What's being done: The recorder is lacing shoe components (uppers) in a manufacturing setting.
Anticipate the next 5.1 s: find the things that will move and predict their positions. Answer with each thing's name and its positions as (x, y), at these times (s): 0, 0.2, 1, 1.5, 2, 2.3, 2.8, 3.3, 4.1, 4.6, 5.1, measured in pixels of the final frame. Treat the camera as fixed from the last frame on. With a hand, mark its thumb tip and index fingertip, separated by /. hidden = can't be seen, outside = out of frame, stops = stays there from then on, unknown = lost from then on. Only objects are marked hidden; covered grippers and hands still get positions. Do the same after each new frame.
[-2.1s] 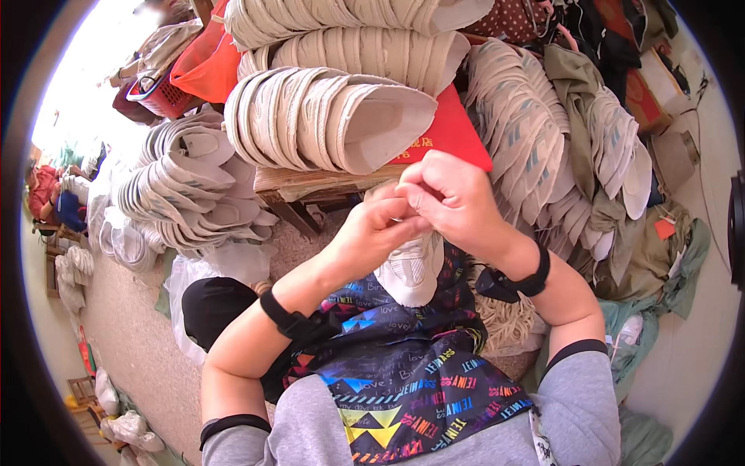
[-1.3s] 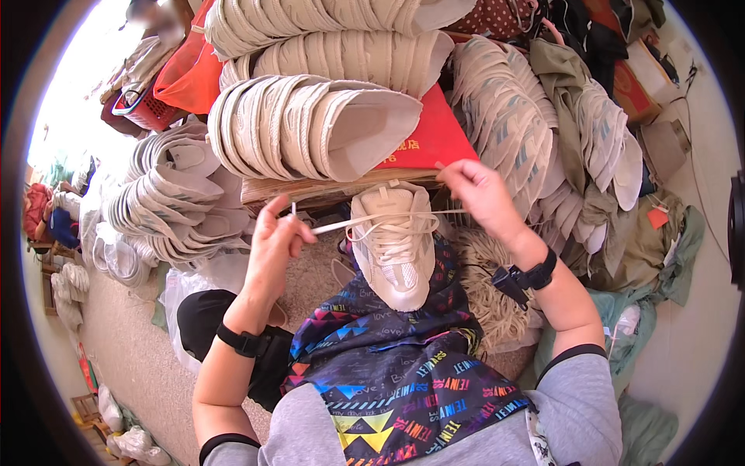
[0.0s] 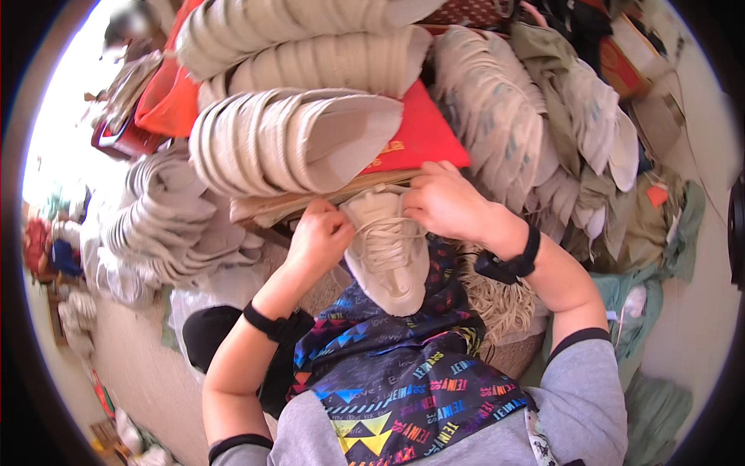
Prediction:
laced beige shoe upper: (387, 250) (371, 253) (369, 245) (389, 254) (386, 250) (386, 251) (393, 251) (407, 259) (409, 246) hidden hidden
cream shoelace: (383, 231) (362, 229) (358, 226) (385, 235) (383, 231) (383, 235) (393, 236) (412, 244) (413, 242) hidden hidden
unlaced beige shoe upper: hidden hidden hidden hidden hidden hidden (344, 280) (347, 292) (280, 301) (386, 238) (413, 238)
left hand: (345, 229)/(340, 230) (325, 229)/(319, 231) (319, 224)/(320, 211) (354, 219)/(353, 220) (346, 229)/(345, 233) (348, 243)/(346, 246) (331, 245)/(327, 243) (323, 276)/(324, 266) (226, 250)/(241, 249) (328, 221)/(336, 202) (400, 225)/(355, 177)
right hand: (411, 211)/(417, 210) (388, 211)/(392, 206) (378, 209)/(370, 197) (391, 213)/(397, 206) (405, 185)/(412, 180) (404, 193)/(404, 206) (407, 185)/(386, 196) (432, 186)/(401, 201) (327, 366)/(298, 316) (434, 156)/(408, 159) (437, 179)/(435, 165)

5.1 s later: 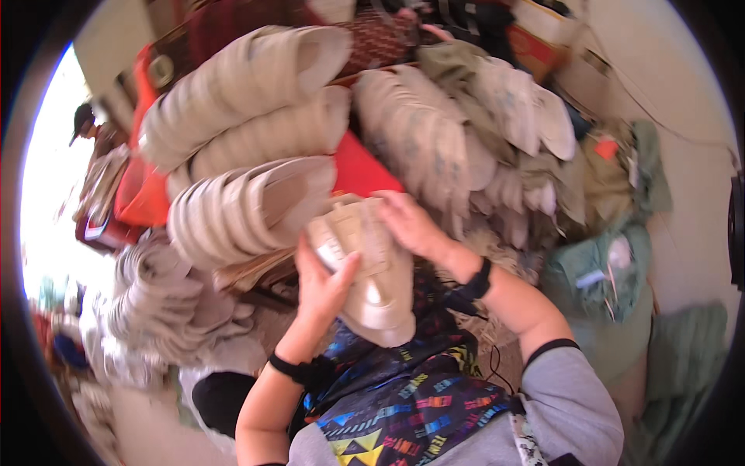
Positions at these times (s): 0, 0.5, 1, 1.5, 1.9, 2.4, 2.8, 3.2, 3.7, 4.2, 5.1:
unlaced beige shoe upper: (363, 266) (388, 253) (399, 248) (403, 246) (402, 247) (411, 248) (404, 248) (399, 247) (406, 248) (410, 249) (403, 247)
left hand: (352, 258)/(305, 229) (354, 243)/(328, 225) (365, 234)/(343, 217) (370, 231)/(350, 218) (370, 233)/(353, 218) (380, 238)/(368, 220) (373, 229)/(356, 214) (369, 229)/(354, 215) (379, 232)/(360, 214) (383, 236)/(362, 216) (371, 231)/(349, 216)
right hand: (374, 211)/(372, 200) (406, 244)/(407, 240) (513, 427)/(515, 420) (503, 434)/(492, 418) (496, 430)/(482, 418) (494, 417)/(488, 409) (496, 416)/(491, 407) (496, 416)/(492, 406) (495, 416)/(492, 407) (495, 415)/(490, 407) (504, 414)/(496, 404)

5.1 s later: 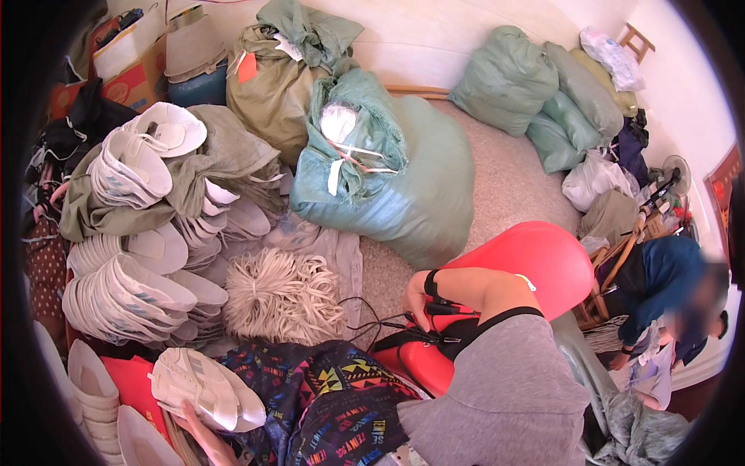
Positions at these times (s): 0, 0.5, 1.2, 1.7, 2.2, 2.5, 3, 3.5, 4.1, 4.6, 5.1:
unlaced beige shoe upper: (198, 387) (199, 389) (196, 393) (204, 395) (209, 412) (200, 427) (199, 428) (199, 429) outside stops
left hand: (180, 405)/(170, 399) (180, 405)/(171, 400) (181, 410)/(170, 402) (191, 404)/(172, 402) (202, 430)/(191, 449) (199, 431)/(196, 455) (196, 424)/(192, 437) (217, 438)/(207, 442) outside outside outside
right hand: (431, 329)/(420, 324) (441, 323)/(431, 318) (438, 297)/(423, 285) (181, 340)/(177, 329) (170, 393)/(155, 384) (167, 428)/(157, 417) (164, 432)/(150, 418) (161, 427)/(150, 413) outside outside unknown

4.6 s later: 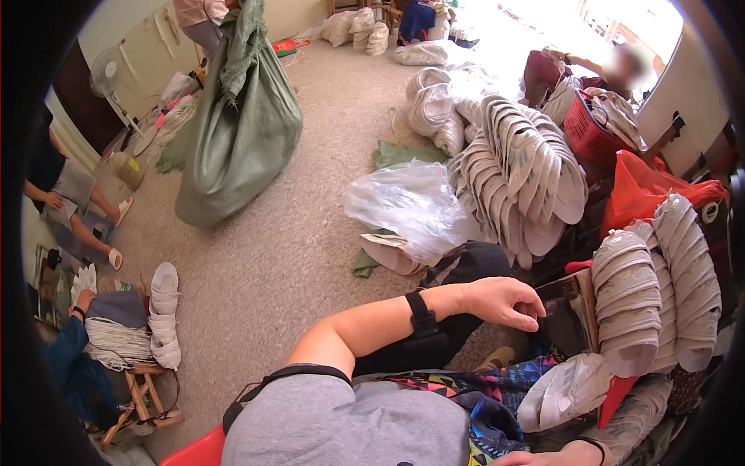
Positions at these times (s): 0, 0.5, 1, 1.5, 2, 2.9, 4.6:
left hand: (534, 328)/(540, 317) (530, 326)/(537, 314) (527, 319)/(533, 307) stops

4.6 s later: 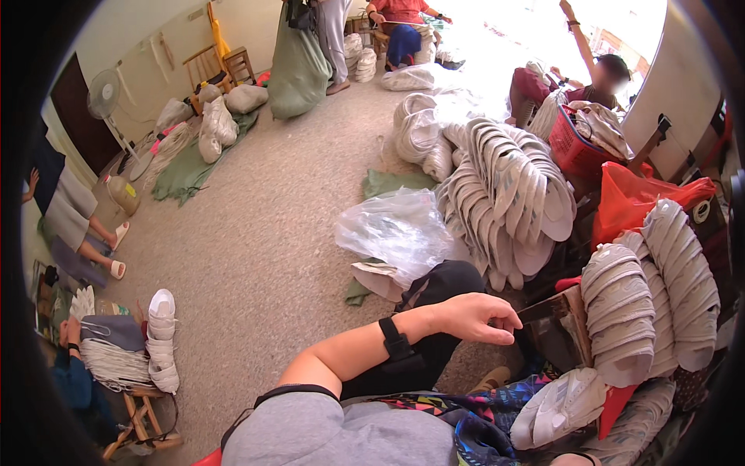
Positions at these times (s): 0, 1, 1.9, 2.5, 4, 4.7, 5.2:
unlaced beige shoe upper: (563, 407) (563, 407) (563, 407) (556, 412) (539, 400) (542, 391) (542, 390)

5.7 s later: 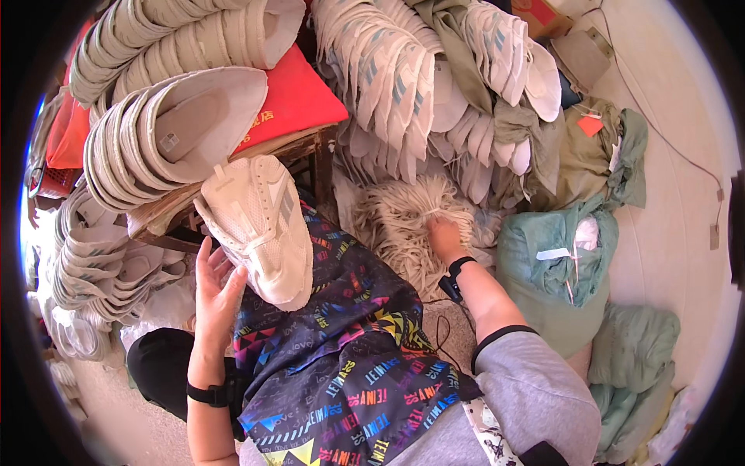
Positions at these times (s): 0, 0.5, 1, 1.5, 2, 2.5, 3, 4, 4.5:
cream shoelace: (433, 219) (372, 211) (289, 289) (273, 252) (354, 200) (291, 264) (332, 215) (264, 239) (260, 236)
left hand: (240, 268)/(210, 237) (225, 275)/(206, 230) (272, 284)/(284, 257) (251, 284)/(273, 277) (239, 297)/(252, 309) (281, 284)/(294, 261) (250, 290)/(262, 295) (251, 265)/(250, 238) (250, 260)/(251, 235)
right hand: (431, 229)/(431, 228) (381, 194)/(374, 187) (285, 264)/(273, 266) (307, 212)/(290, 209) (442, 121)/(437, 110) (316, 237)/(301, 237) (431, 139)/(427, 131) (280, 229)/(284, 220) (274, 227)/(281, 221)

